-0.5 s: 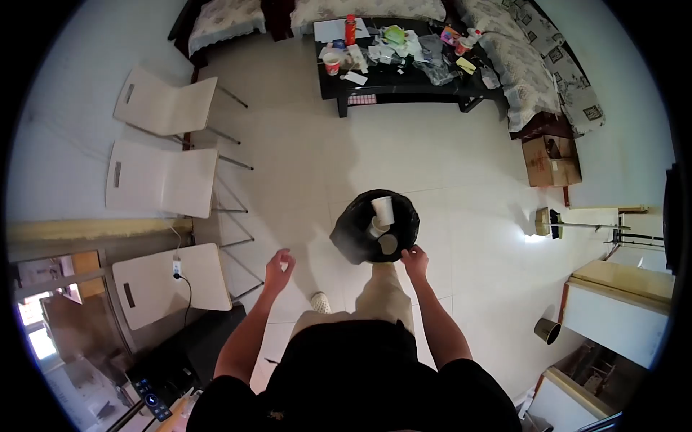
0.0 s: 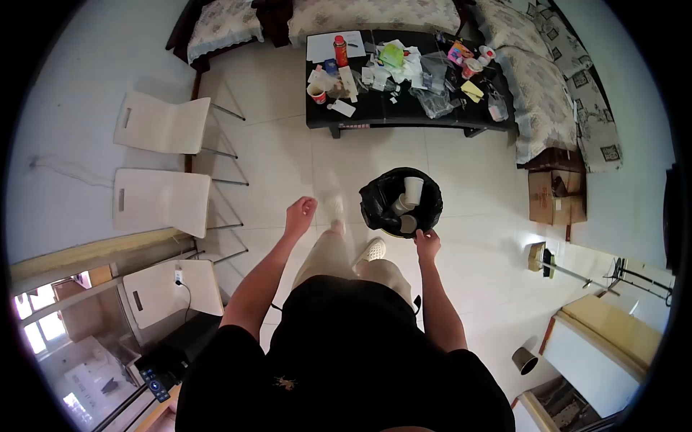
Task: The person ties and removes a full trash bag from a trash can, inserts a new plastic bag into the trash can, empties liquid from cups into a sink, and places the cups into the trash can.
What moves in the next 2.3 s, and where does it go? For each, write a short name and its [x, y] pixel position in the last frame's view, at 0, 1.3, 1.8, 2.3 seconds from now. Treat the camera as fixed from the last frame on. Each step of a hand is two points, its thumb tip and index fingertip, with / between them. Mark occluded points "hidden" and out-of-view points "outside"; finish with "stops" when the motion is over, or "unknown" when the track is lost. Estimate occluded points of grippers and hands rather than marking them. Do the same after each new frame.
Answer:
trash can with black bag: [401, 202] [381, 124] [369, 125] [369, 118]
small flat white box: [343, 108] [394, 151] [382, 143] [379, 145]
red paper cup with clear plastic cup: [317, 92] [317, 92] [318, 91] [341, 83]
left hand: [315, 203]/[313, 201] [352, 94]/[351, 86] [323, 93]/[315, 78] [340, 81]/[336, 66]
right hand: [419, 230]/[421, 236] [403, 134]/[409, 139] [391, 134]/[395, 138] [388, 131]/[393, 136]

